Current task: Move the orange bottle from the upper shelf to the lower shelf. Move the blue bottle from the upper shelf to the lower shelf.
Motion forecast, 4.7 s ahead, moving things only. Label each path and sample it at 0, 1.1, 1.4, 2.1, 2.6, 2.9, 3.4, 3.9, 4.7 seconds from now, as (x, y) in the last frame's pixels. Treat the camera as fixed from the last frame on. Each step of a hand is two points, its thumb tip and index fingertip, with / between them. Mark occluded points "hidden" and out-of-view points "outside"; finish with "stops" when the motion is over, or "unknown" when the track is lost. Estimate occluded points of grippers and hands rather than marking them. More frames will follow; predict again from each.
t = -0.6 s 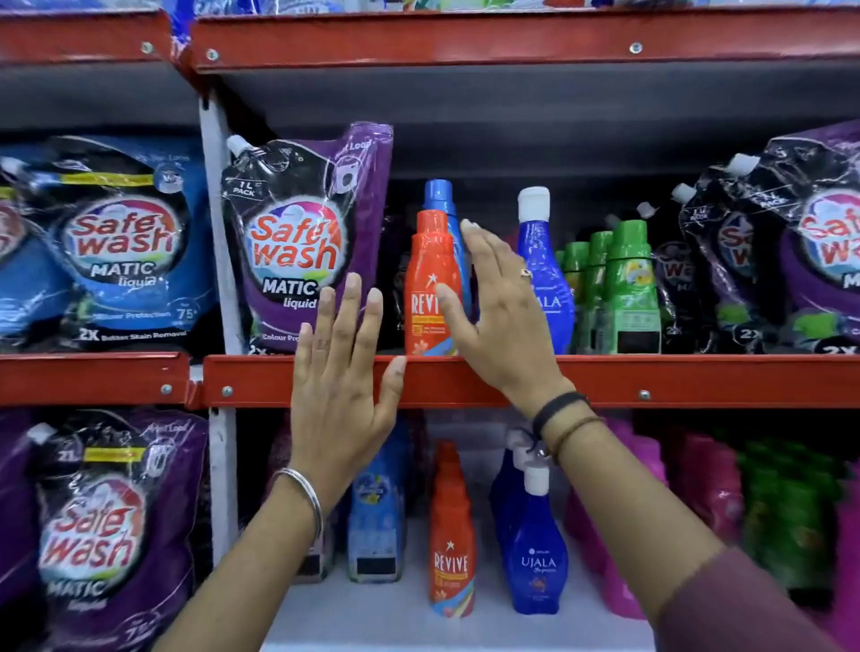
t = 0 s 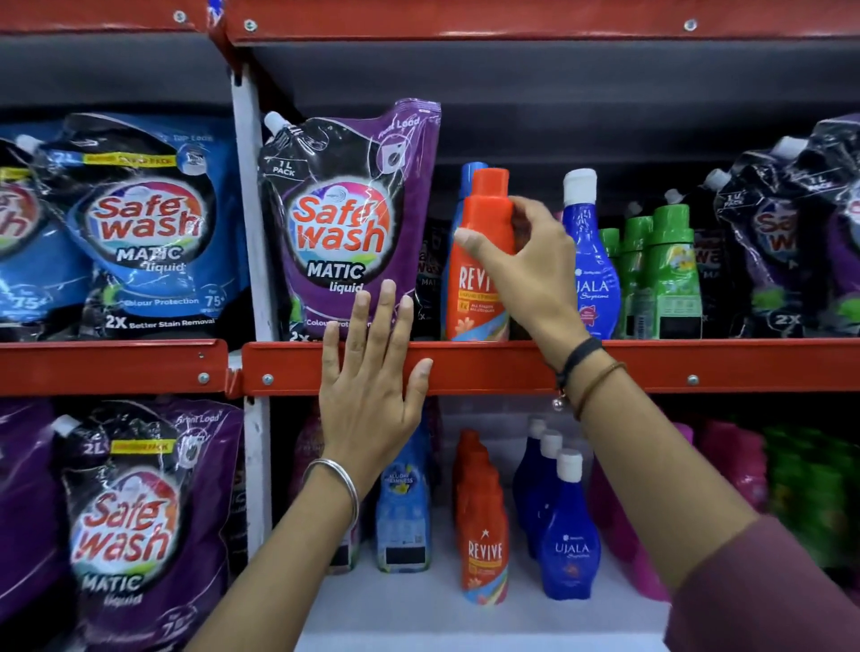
orange Revive bottle: (481, 258) (506, 542) (492, 564) (491, 573) stops
blue Ujala bottle: (587, 262) (587, 262) (587, 262) (587, 262) (587, 262) (575, 263) (620, 242) (680, 380) (587, 562)
left hand: (419, 354)/(397, 294) (425, 364)/(399, 309) (426, 364)/(398, 309) (424, 363)/(398, 309) (490, 350)/(461, 293) stops
right hand: (456, 226)/(495, 202) (494, 534)/(514, 486) (479, 556)/(499, 507) (476, 568)/(500, 519) (638, 345)/(645, 333) (565, 226)/(587, 217) (626, 203)/(640, 187) (683, 340)/(686, 313) (576, 539)/(581, 507)

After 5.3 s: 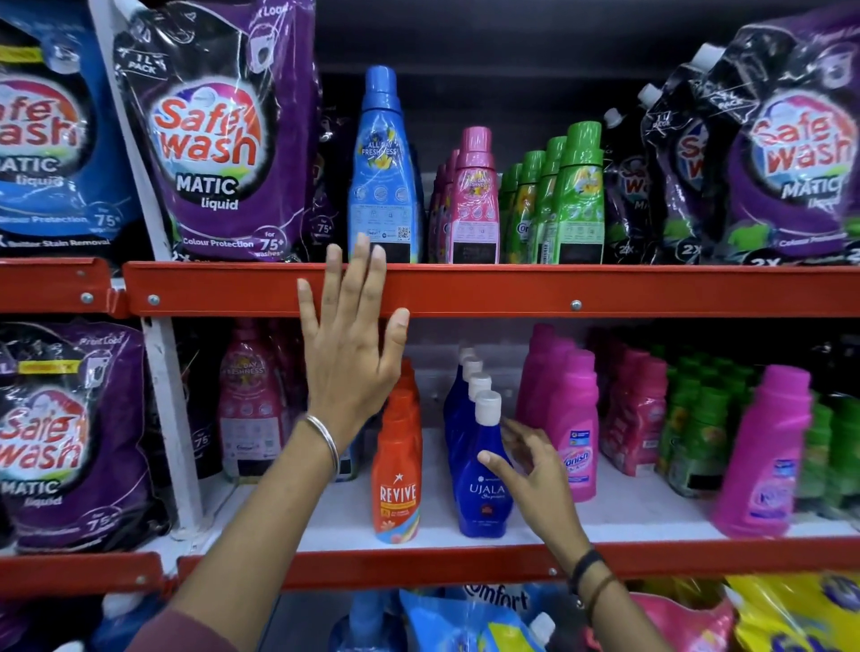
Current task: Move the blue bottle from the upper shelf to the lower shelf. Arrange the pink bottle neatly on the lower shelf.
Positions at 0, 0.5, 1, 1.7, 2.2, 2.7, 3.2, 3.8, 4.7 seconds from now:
pink Vanish bottle: (766, 453) (766, 453) (766, 453) (727, 442) (591, 444) stops
left hand: (398, 304)/(374, 245) (494, 459)/(484, 400) (483, 493)/(469, 443) (481, 494)/(468, 444) (480, 497)/(471, 446) (500, 504)/(491, 450) (588, 475)/(562, 465) (578, 482)/(568, 463) (474, 474)/(466, 461)
right hand: (482, 454)/(500, 420) (615, 468)/(620, 453) (730, 454)/(803, 443) (694, 451)/(755, 433) (567, 441)/(622, 424) (600, 440)/(614, 448) (652, 471)/(611, 473) (669, 480)/(626, 475) (544, 477)/(507, 480)

